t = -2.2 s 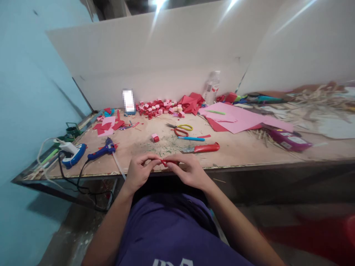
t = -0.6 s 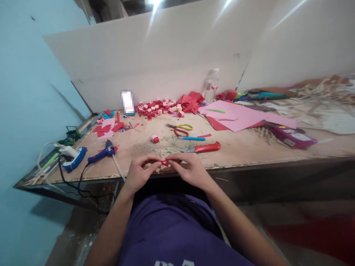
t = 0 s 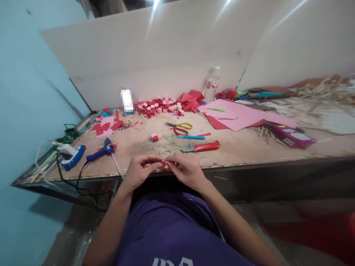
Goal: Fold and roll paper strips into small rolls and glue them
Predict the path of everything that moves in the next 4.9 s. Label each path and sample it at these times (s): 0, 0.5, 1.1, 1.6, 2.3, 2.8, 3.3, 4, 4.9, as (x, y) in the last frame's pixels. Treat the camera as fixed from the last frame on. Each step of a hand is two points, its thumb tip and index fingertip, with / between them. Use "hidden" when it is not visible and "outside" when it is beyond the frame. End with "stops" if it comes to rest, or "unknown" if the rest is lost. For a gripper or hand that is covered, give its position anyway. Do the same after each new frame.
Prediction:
right hand: (167, 161)/(165, 163) (165, 163)/(164, 166) (164, 166)/(160, 168) (166, 159)/(162, 160) (165, 159)/(162, 156) (164, 165)/(161, 161) (165, 162)/(166, 161) (165, 160)/(164, 161) (178, 128)/(184, 130)

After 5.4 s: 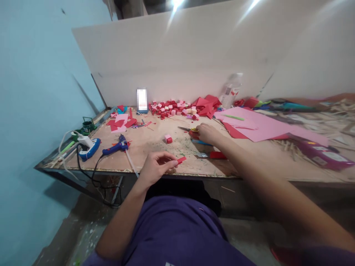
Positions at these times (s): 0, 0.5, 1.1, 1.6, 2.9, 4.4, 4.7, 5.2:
red paper strip: (180, 160) (179, 158) (176, 154) (176, 154) (175, 157) (174, 155) (174, 156) (176, 159)
scissors with red and yellow handles: (192, 132) (198, 141) (213, 166) (201, 175) (196, 174) (198, 135) (203, 137) (203, 137)
left hand: (180, 161)/(177, 162) (178, 158)/(175, 160) (173, 155)/(171, 155) (173, 155)/(172, 155) (174, 156)/(173, 157) (173, 154)/(171, 154) (173, 153)/(170, 152) (174, 156)/(171, 156)

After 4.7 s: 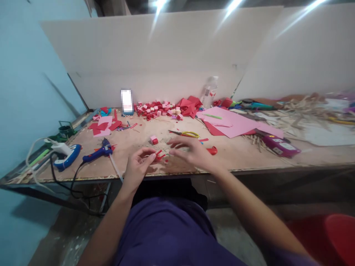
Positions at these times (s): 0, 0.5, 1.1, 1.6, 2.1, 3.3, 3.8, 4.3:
red paper strip: (158, 156) (161, 159) (164, 160) (163, 163) (167, 163) (165, 166) (164, 167) (164, 169)
left hand: (157, 153)/(155, 152) (158, 156)/(156, 156) (162, 162)/(160, 158) (163, 165)/(163, 163) (163, 162)/(165, 161) (163, 163)/(166, 165) stops
right hand: (171, 148)/(168, 143) (164, 159)/(164, 157) (167, 163)/(168, 162) (167, 163)/(167, 163) (167, 166)/(165, 165) (167, 165)/(167, 167) (167, 165)/(166, 169) (165, 165)/(166, 166)

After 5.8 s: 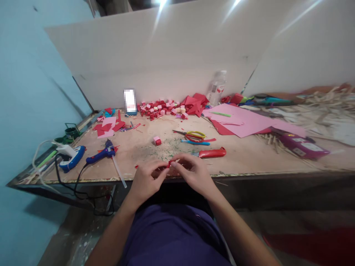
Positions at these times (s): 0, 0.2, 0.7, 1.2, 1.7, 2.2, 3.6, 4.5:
left hand: (167, 167)/(171, 165) (168, 168)/(171, 166) (166, 165)/(166, 164) (164, 162)/(163, 162) (167, 167)/(170, 169) (168, 166)/(168, 165) (167, 166)/(166, 171) (169, 170)/(168, 173)
right hand: (171, 161)/(171, 162) (172, 160)/(171, 162) (170, 163)/(169, 165) (171, 161)/(174, 162) (170, 162)/(171, 163) (170, 163)/(169, 165) (168, 170)/(167, 171) (168, 172)/(168, 174)

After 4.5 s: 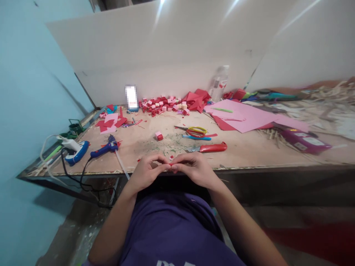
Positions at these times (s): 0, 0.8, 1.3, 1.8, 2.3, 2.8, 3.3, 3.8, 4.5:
red paper strip: (170, 165) (170, 158) stops
left hand: (171, 164)/(170, 168) (167, 160)/(167, 161) (167, 161)/(167, 162) (168, 160)/(167, 160) (166, 160)/(166, 161) (167, 160)/(169, 161) (167, 161)/(168, 163) (167, 162)/(167, 163) (162, 179)/(166, 173)
right hand: (170, 166)/(170, 168) (171, 160)/(170, 158) (171, 159)/(170, 151) (171, 160)/(170, 153) (171, 160)/(170, 161) (171, 160)/(169, 161) (170, 161)/(169, 162) (167, 165)/(166, 164) (170, 160)/(169, 160)

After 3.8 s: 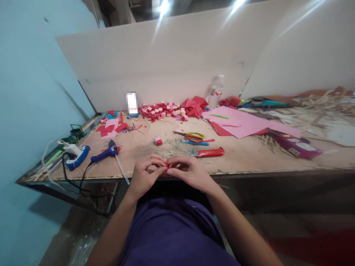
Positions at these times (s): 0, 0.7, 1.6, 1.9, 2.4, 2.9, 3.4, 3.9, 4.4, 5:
red paper strip: (168, 166) (169, 165) (169, 161) (169, 160) (171, 158) (169, 160) stops
blue hot glue gun: (109, 151) (109, 151) (106, 143) (121, 153) (142, 157) (141, 160) stops
left hand: (167, 166)/(166, 168) (161, 183)/(166, 177) (107, 147)/(104, 145) (125, 157)/(126, 161) (148, 166)/(144, 174) (147, 168)/(150, 165) stops
right hand: (166, 170)/(166, 169) (169, 164)/(168, 165) (170, 161)/(168, 163) (170, 161)/(169, 163) (171, 160)/(169, 160) (170, 161)/(168, 160) (171, 161)/(167, 162) stops

